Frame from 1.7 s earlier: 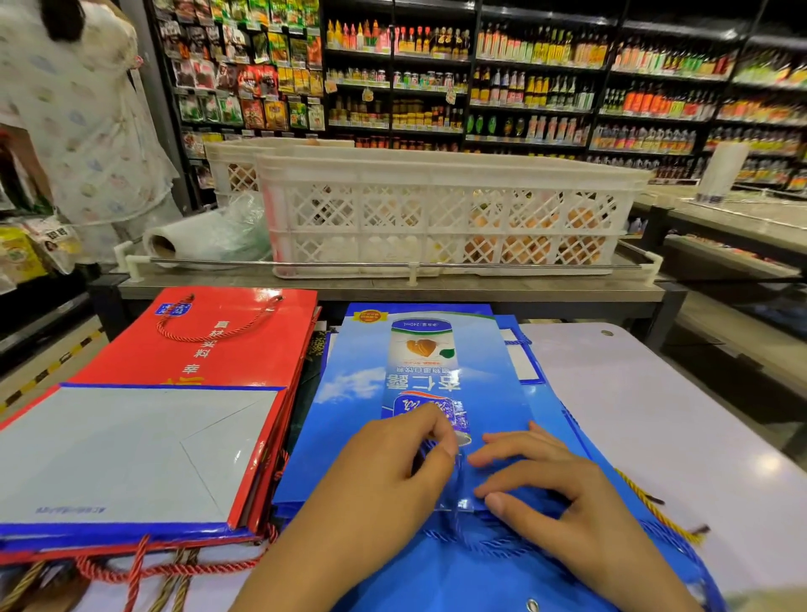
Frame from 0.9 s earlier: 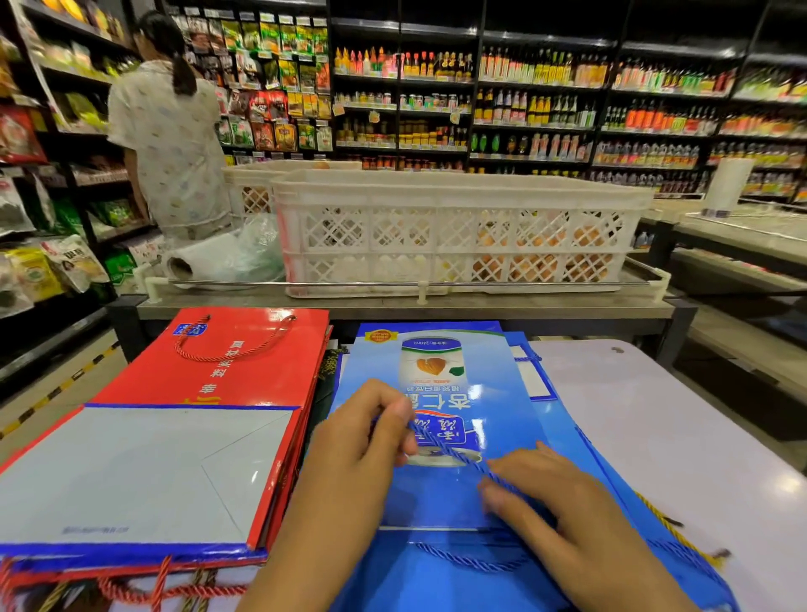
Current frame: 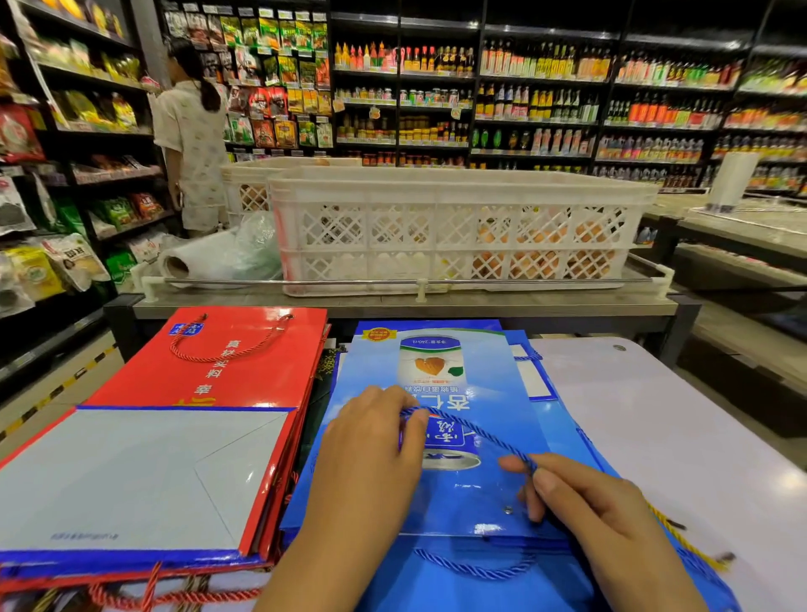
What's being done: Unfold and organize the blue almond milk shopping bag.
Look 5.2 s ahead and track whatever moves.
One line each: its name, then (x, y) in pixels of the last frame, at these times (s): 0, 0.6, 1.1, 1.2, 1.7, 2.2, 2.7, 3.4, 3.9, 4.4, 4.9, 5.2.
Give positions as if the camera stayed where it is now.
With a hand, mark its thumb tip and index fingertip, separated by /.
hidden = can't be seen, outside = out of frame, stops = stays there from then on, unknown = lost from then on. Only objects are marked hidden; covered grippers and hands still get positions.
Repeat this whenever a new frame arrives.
left hand: (427, 403)/(421, 418) (499, 554)/(501, 482) (499, 536)/(489, 508) (499, 527)/(482, 501) (496, 523)/(481, 505) (496, 524)/(479, 505) (482, 483)/(468, 496) (486, 496)/(467, 510) (503, 489)/(486, 504) (498, 494)/(488, 511) (498, 499)/(484, 519) (496, 508)/(482, 524)
right hand: (524, 466)/(510, 500) (540, 453)/(533, 452) (519, 470)/(506, 465) (512, 480)/(502, 477) (512, 488)/(497, 489) (506, 498)/(494, 488) (510, 509)/(486, 478) (511, 480)/(503, 488) (511, 484)/(503, 496) (506, 479)/(485, 482) (516, 484)/(489, 480) (516, 467)/(500, 470)

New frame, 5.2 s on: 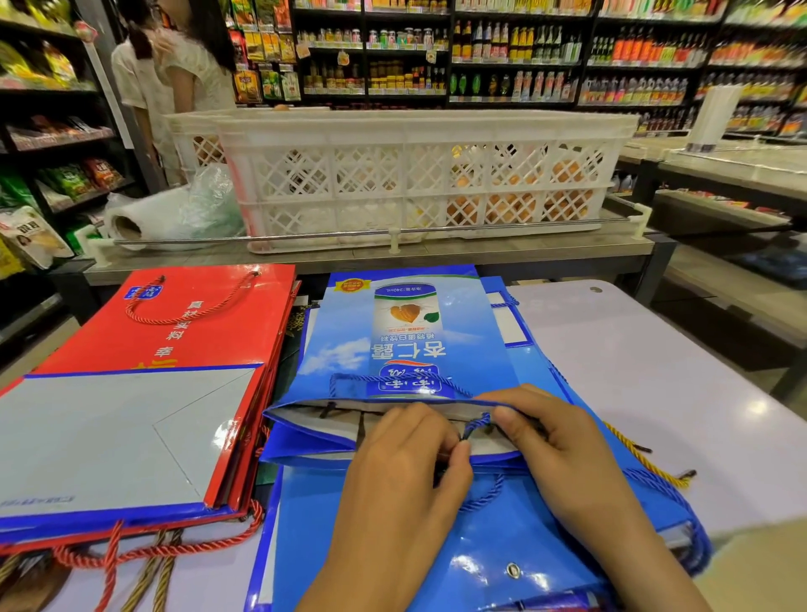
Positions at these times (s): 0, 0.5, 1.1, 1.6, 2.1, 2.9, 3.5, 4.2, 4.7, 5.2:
blue almond milk paper bag: (406, 351) (406, 355) (406, 360) (407, 358) (405, 359) (407, 355) (382, 366) (359, 293) (326, 342) (152, 369)
left hand: (465, 442)/(453, 459) (422, 420)/(408, 428) (390, 440)/(403, 432) (396, 432)/(405, 434) (393, 438)/(406, 438) (435, 437)/(428, 424) (518, 328)/(472, 316) unknown
right hand: (487, 404)/(469, 407) (480, 424)/(466, 411) (476, 421)/(477, 436) (516, 388)/(498, 405) (491, 404)/(495, 443) (524, 364)/(521, 353) (508, 388)/(514, 349) (465, 352)/(447, 389) (440, 352)/(434, 335) (256, 368)/(263, 380)

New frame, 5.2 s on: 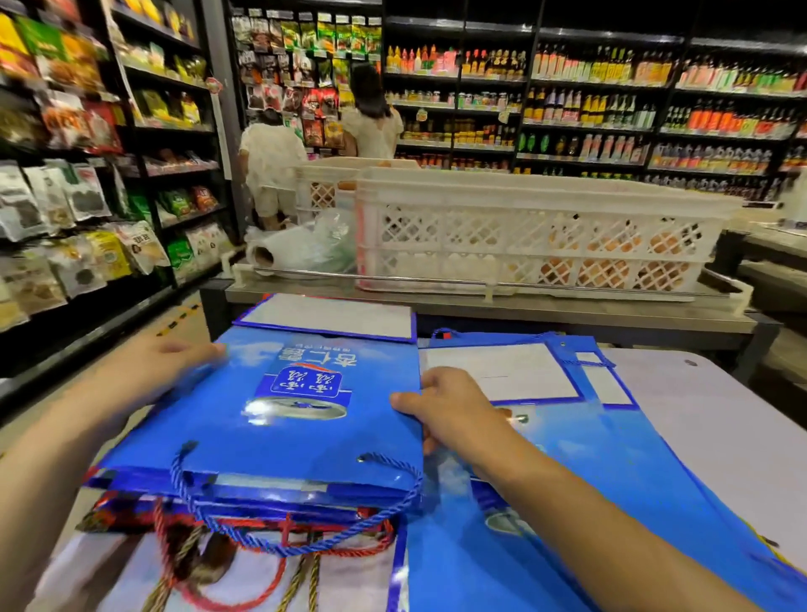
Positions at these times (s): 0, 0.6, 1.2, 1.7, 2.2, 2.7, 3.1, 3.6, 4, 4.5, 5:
blue almond milk paper bag: (303, 385) (293, 395) (302, 394) (300, 399) (302, 393) (279, 389) stops
blue almond milk paper bag: (523, 461) (523, 461) (523, 461) (523, 461) (523, 461) (540, 470) (546, 426) (547, 416) (556, 418) stops
left hand: (240, 353)/(215, 379) (221, 369)/(222, 364) (287, 371)/(274, 328) (296, 407)/(275, 360) (352, 393)/(341, 355) (530, 538)/(515, 453) (528, 475)/(523, 431) (548, 526)/(566, 514) (548, 466)/(553, 488) (570, 455)/(556, 486) (608, 467)/(591, 496)
right hand: (391, 397)/(402, 409) (365, 401)/(397, 419) (329, 393)/(369, 351) (321, 410)/(367, 370) (410, 415)/(400, 399) (574, 529)/(543, 449) (572, 472)/(553, 416) (572, 454)/(562, 424) (573, 532)/(585, 517) (575, 489)/(581, 496) (597, 477)/(596, 499)

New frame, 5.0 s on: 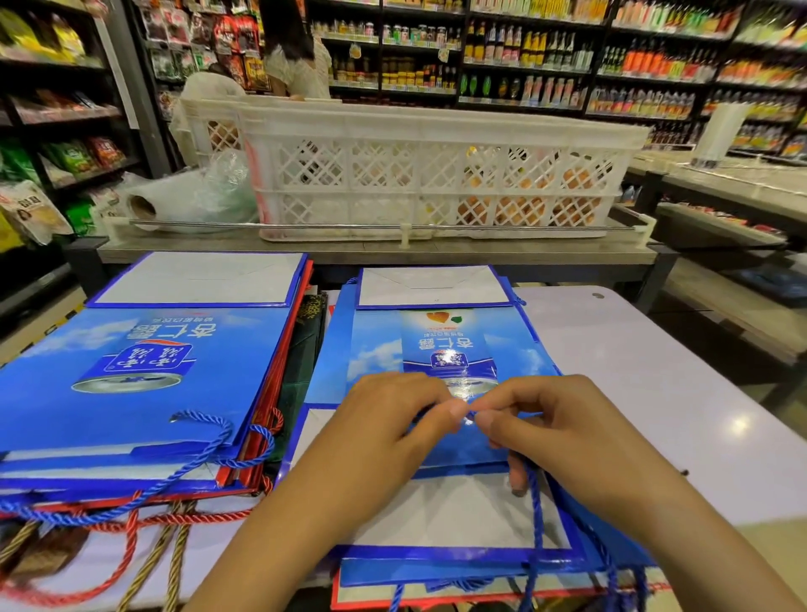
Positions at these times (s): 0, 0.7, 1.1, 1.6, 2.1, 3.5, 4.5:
blue almond milk paper bag: (444, 353) (449, 353) (444, 352) (438, 356) (438, 360) (421, 355) (423, 355)
left hand: (475, 398)/(464, 428) (398, 346)/(390, 324) (513, 460)/(493, 415) (481, 457)/(475, 444) (476, 448)/(472, 438) (464, 432)/(445, 440) (460, 438)/(440, 458)
right hand: (470, 409)/(466, 430) (535, 388)/(529, 390) (527, 376)/(507, 364) (500, 405)/(507, 401) (496, 421)/(497, 427) (470, 424)/(459, 429) (484, 421)/(467, 427)

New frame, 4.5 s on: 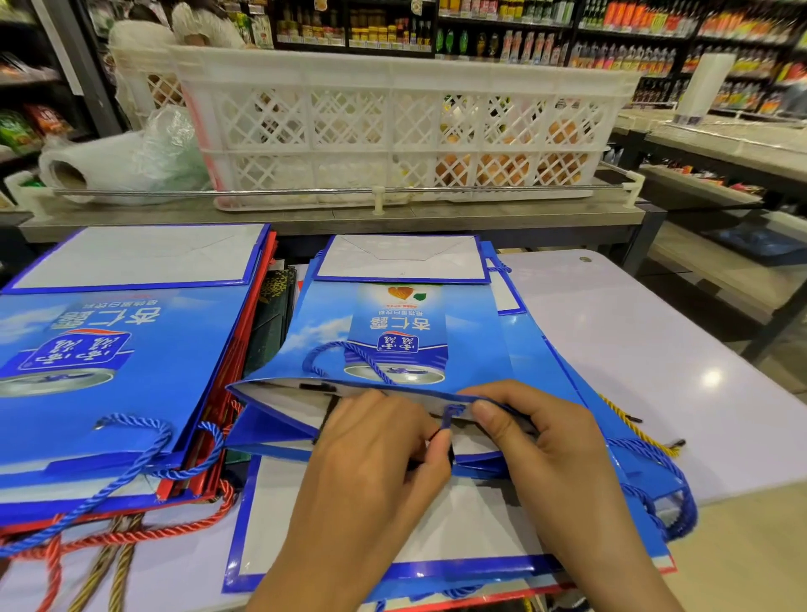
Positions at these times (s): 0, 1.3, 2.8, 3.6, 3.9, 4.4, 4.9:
blue almond milk paper bag: (398, 332) (399, 336) (373, 315) (419, 293) (424, 341) (422, 342) (415, 331)
left hand: (442, 426)/(421, 448) (407, 413)/(385, 421) (508, 271)/(475, 255) (299, 184)/(304, 200) (325, 318)/(312, 342) (439, 453)/(432, 396) (429, 448)/(429, 383)
right hand: (469, 404)/(451, 412) (479, 375)/(466, 402) (527, 360)/(517, 297) (528, 344)/(530, 305) (527, 369)/(530, 330) (521, 371)/(527, 331) (501, 361)/(494, 377)

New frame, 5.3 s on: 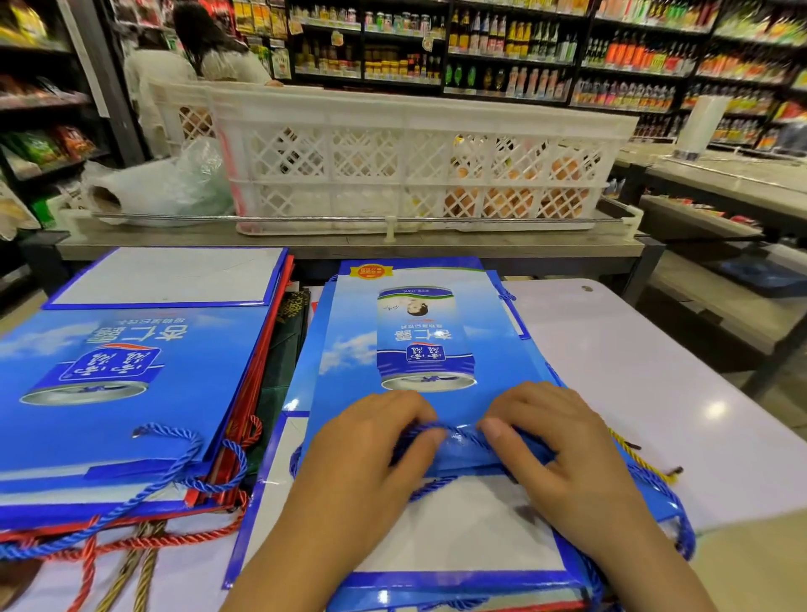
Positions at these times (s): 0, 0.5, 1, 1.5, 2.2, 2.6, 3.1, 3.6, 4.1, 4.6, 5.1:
left hand: (450, 433)/(437, 431) (469, 418)/(455, 409) (325, 322)/(344, 353) (483, 456)/(467, 430) (463, 455)/(451, 434) (461, 448)/(448, 432) (439, 423)/(420, 424) (472, 445)/(437, 460) (461, 431)/(439, 452) (467, 447)/(454, 419) (414, 432)/(414, 431)
right hand: (480, 418)/(484, 440) (473, 415)/(474, 422) (532, 404)/(499, 400) (501, 401)/(480, 386) (486, 419)/(498, 429) (479, 428)/(488, 438) (486, 434)/(462, 412) (491, 419)/(471, 417) (480, 428)/(459, 422) (492, 421)/(462, 408) (487, 432)/(473, 446)

